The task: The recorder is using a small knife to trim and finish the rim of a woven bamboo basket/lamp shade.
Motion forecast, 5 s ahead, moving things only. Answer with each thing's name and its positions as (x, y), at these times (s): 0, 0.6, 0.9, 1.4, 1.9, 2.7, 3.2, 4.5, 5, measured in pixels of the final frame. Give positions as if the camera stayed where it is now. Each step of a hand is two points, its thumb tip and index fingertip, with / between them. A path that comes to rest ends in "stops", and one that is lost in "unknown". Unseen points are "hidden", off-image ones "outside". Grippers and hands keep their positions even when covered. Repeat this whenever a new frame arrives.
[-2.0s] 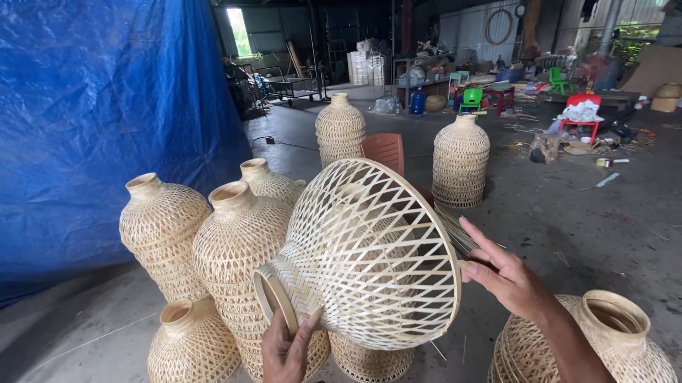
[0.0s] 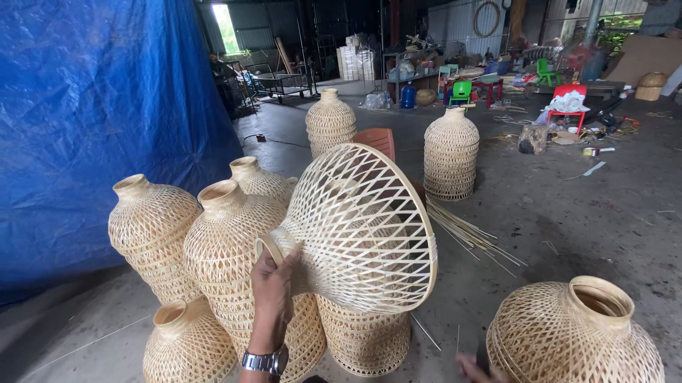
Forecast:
woven bamboo lamp shade: (355, 231) (388, 241) (401, 254) (391, 245) (419, 257) (438, 221) (450, 219) (456, 239) (456, 237)
small knife with wooden handle: hidden (491, 295) (507, 272) (496, 322) (523, 287) (550, 308) (578, 306) (592, 328) (589, 322)
left hand: (294, 251)/(295, 241) (323, 265)/(315, 255) (339, 265)/(335, 244) (328, 246)/(331, 233) (344, 254)/(337, 227) (354, 267)/(334, 225) (364, 288)/(339, 248) (346, 274)/(345, 255) (342, 281)/(344, 276)

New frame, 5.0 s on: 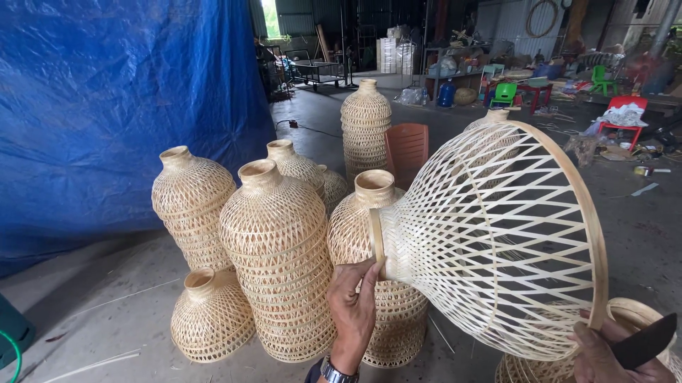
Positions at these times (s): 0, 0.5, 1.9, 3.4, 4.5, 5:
woven bamboo lamp shade: (499, 240) (511, 243) (429, 246) (419, 247) (470, 243) (504, 247)
small knife with wooden handle: (636, 348) (645, 346) (577, 321) (533, 324) (572, 339) (652, 342)
left hand: (378, 268)/(380, 264) (317, 284)/(319, 292) (353, 268)/(364, 268) (345, 275)/(354, 274) (390, 293)/(397, 265) (428, 307)/(434, 296)
right hand: (589, 329)/(587, 319) (596, 323)/(596, 319) (554, 291)/(544, 277) (512, 294)/(502, 283) (569, 303)/(554, 298) (632, 306)/(620, 295)

